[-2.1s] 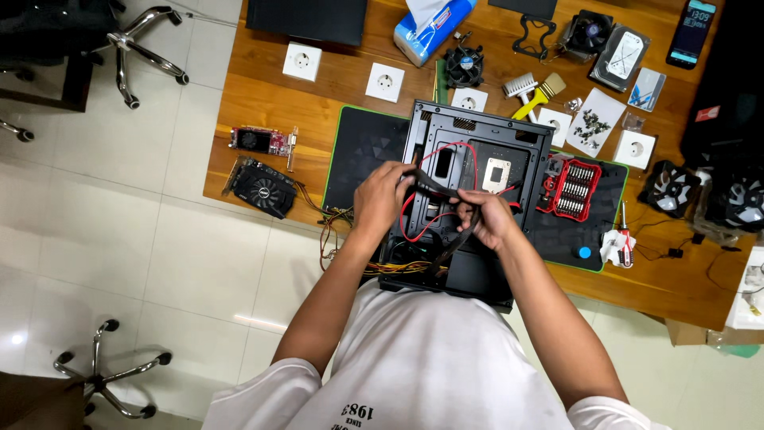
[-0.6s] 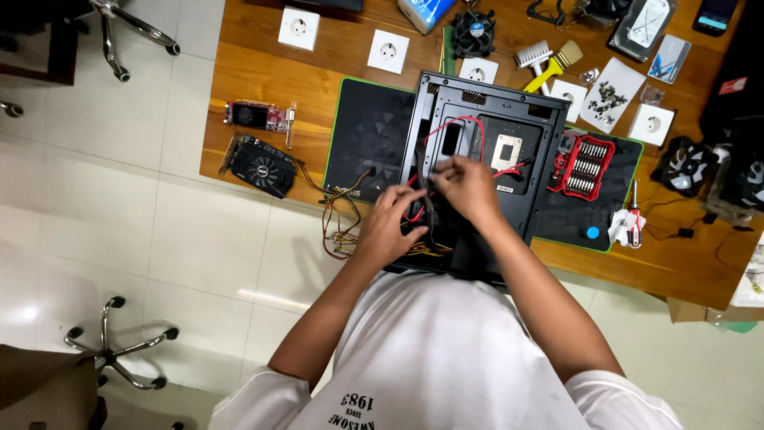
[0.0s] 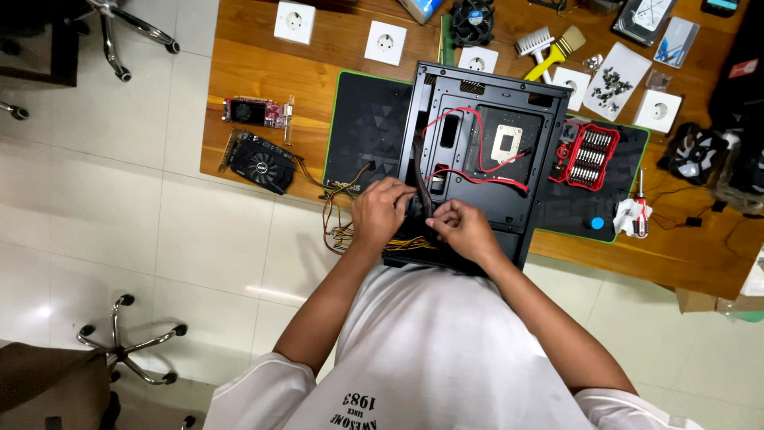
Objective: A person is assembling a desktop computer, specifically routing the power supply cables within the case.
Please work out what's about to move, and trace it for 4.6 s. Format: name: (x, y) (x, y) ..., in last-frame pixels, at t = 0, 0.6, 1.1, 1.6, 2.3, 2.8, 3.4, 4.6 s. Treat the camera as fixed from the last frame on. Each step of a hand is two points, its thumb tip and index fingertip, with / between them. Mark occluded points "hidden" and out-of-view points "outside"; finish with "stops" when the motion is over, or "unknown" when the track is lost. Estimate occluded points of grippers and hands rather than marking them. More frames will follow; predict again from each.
flat black power cable: (424, 197) (424, 197) (425, 202) (421, 207) (413, 209) (413, 204) (404, 201) (412, 217)
red SATA cable: (454, 173) (454, 173) (454, 173) (454, 173) (454, 173) (454, 173) (454, 173) (444, 187)
left hand: (411, 194)/(414, 192) (411, 234)/(414, 221) (406, 233)/(418, 214) (400, 233)/(410, 224) (402, 228)/(409, 227) (408, 200)/(407, 196) (411, 218)/(405, 185) (408, 205)/(414, 171)
right hand: (431, 224)/(435, 217) (433, 218)/(434, 217) (445, 219)/(438, 210) (436, 232)/(426, 226) (420, 229)/(413, 224) (421, 228)/(417, 221) (417, 230)/(414, 230) (438, 194)/(438, 187)

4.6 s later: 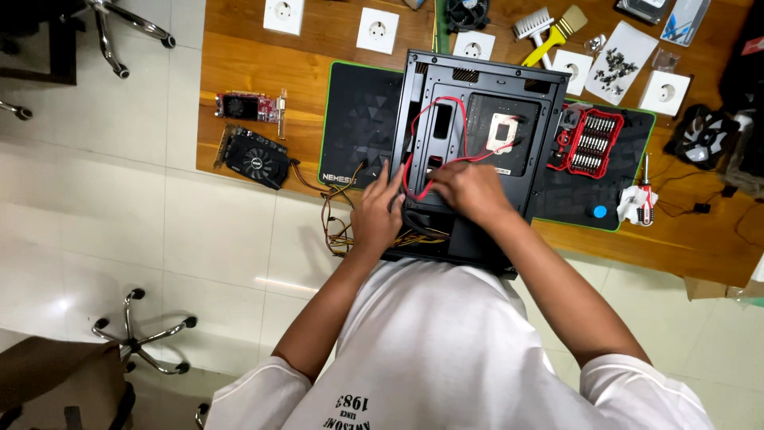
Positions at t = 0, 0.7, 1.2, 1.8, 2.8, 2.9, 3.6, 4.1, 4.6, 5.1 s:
red SATA cable: (434, 179) (452, 175) (424, 182) stops
red, yellow and black peripheral power cable: (337, 191) (337, 191) (337, 191) (331, 199) (304, 235) (312, 225) (444, 262) (591, 327) (522, 192) (522, 140)
thin yellow and black power cable: (304, 182) (304, 182) (304, 182) (304, 182) (276, 229) (281, 235) hidden hidden hidden hidden
thick yellow and black power cable: (330, 234) (330, 234) (361, 245) (344, 245) (312, 266) (301, 261) (349, 273) (375, 237) (372, 236) (360, 230)
left hand: (401, 199)/(405, 164) (379, 201)/(365, 174) (329, 235)/(314, 225) (329, 225)/(323, 209) (290, 277)/(305, 281) (302, 283)/(301, 277) (352, 308)/(368, 282) (369, 244)/(375, 223) (371, 246)/(367, 240) (361, 228)/(354, 222)
right hand: (431, 186)/(431, 179) (463, 188)/(458, 174) (442, 236)/(436, 230) (357, 263)/(350, 246) (308, 231)/(311, 218) (315, 231)/(316, 221) (441, 260)/(445, 250) (609, 313)/(618, 310) (561, 151)/(568, 148) (534, 110)/(548, 98)

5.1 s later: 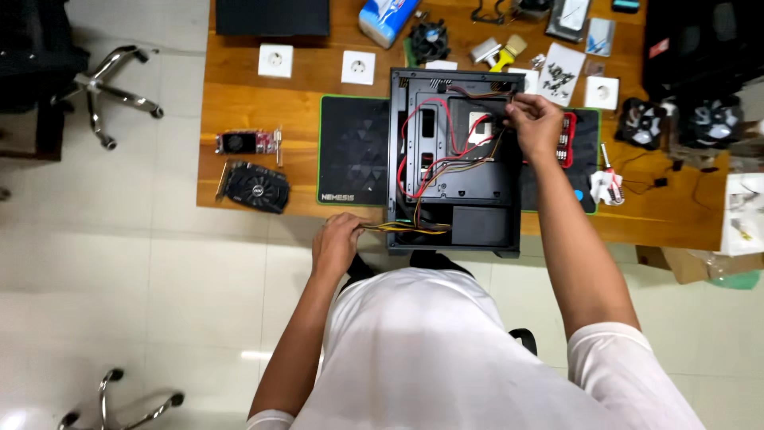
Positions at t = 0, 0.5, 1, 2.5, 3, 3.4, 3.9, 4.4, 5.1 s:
red, yellow and black peripheral power cable: (503, 129) (504, 131) (498, 151) (509, 123) stops
thin yellow and black power cable: hidden hidden hidden (317, 192) (358, 166) (408, 143) (447, 156) (471, 182) (516, 163)
thick yellow and black power cable: (370, 227) (370, 228) (362, 228) (355, 236) stops
left hand: (371, 225)/(363, 222) (362, 232)/(369, 221) (354, 226)/(356, 220) (294, 199)/(308, 193) (325, 208)/(343, 179) (365, 215)/(390, 176) (449, 186)/(459, 155) (514, 139)/(521, 124) (517, 127)/(510, 113)
right hand: (506, 105)/(516, 94) (509, 114)/(518, 102) (496, 128)/(499, 118) (343, 232)/(345, 228) (370, 167)/(363, 157) (421, 148)/(420, 138) (453, 156)/(449, 150) (447, 198)/(453, 213) (571, 114)/(556, 132)

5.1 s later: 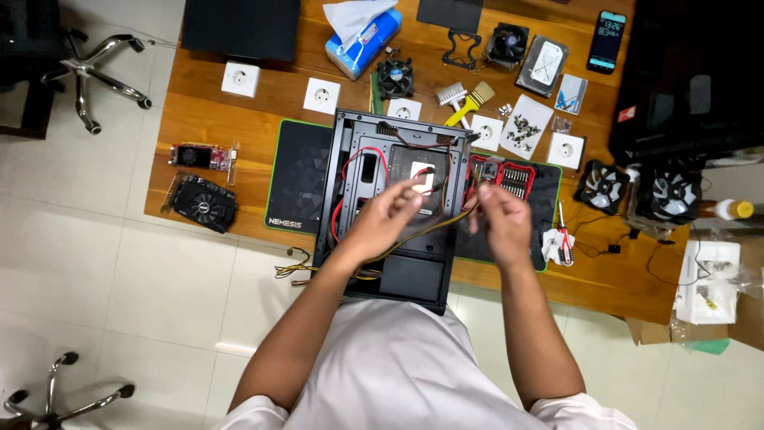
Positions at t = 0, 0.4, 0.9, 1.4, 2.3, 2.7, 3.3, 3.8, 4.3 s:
red, yellow and black peripheral power cable: (450, 167) (450, 167) (447, 170) (439, 171) (439, 193) stops
thin yellow and black power cable: (439, 225) (444, 211) (447, 205) (446, 203) (431, 193) (410, 203) (391, 211) stops
thick yellow and black power cable: (290, 270) (290, 270) (290, 270) (290, 270) (290, 270) (297, 268) (307, 266) (276, 256) (238, 238)
left hand: (421, 200)/(424, 181) (396, 217)/(406, 205) (412, 170)/(431, 146) (397, 157)/(409, 147) (392, 218)/(399, 212) (316, 250)/(318, 247) (286, 261)/(286, 268) (260, 255)/(261, 244) (207, 266)/(206, 257)
right hand: (486, 189)/(472, 204) (498, 154)/(490, 169) (489, 157)/(482, 169) (481, 155)/(476, 167) (451, 149)/(457, 148) (459, 146)/(458, 152) (345, 250)/(344, 247) (281, 279)/(272, 259) (242, 257)/(231, 250)

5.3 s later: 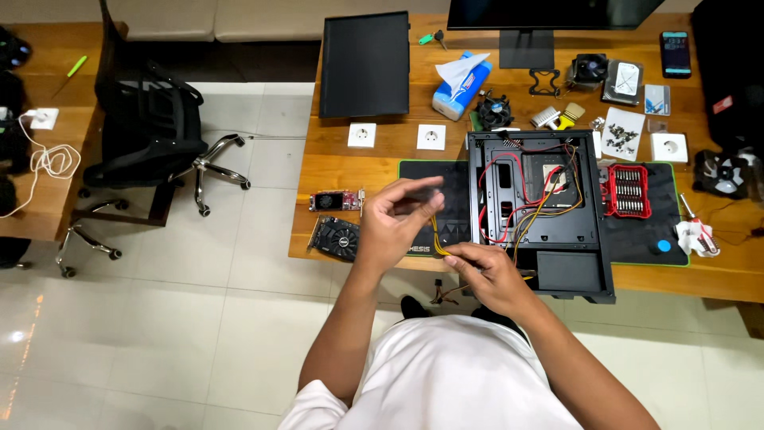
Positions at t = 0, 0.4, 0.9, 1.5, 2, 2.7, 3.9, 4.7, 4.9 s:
thick yellow and black power cable: (441, 248) (441, 246) (490, 228) (551, 291) (577, 280) (602, 247) (651, 224) (661, 262) (660, 268)
left hand: (443, 199)/(439, 178) (438, 192)/(442, 182) (434, 197)/(433, 193) (505, 280)/(498, 282) (546, 288)/(535, 293) (569, 269)/(561, 263) (468, 227)/(486, 231) (545, 259)/(544, 254) (551, 270)/(544, 258)
right hand: (448, 257)/(437, 259) (447, 256)/(436, 255) (503, 242)/(498, 240) (558, 299)/(561, 292) (580, 288)/(578, 282) (607, 250)/(605, 248) (650, 231)/(655, 227) (646, 253)/(639, 244) (645, 262)/(637, 252)

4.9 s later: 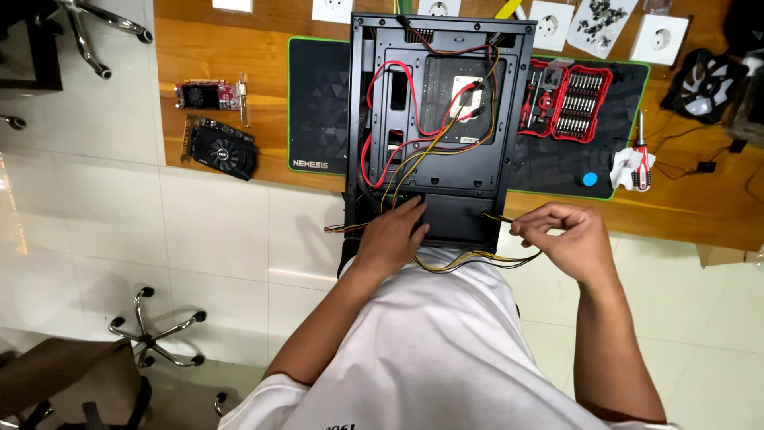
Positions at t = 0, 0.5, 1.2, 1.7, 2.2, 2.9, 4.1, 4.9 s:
red SATA cable: (399, 149) (399, 149) (399, 149) (399, 149) (384, 131) (375, 118) (374, 123) (388, 131)
thick yellow and black power cable: (516, 259) (500, 260) (483, 235) (440, 202) (405, 219) (365, 219) (364, 219) (368, 224)
left hand: (425, 224)/(426, 204) (428, 228)/(430, 197) (430, 220)/(425, 195) (395, 206)/(397, 197) (368, 165)/(371, 156) (360, 135)/(365, 119) (359, 145)/(354, 116) (356, 199)/(360, 192)
right hand: (519, 234)/(516, 220) (501, 237)/(499, 224) (486, 210)/(486, 198) (439, 167)/(436, 158) (408, 185)/(403, 177) (366, 166)/(364, 148) (383, 185)/(379, 157) (364, 172)/(367, 163)

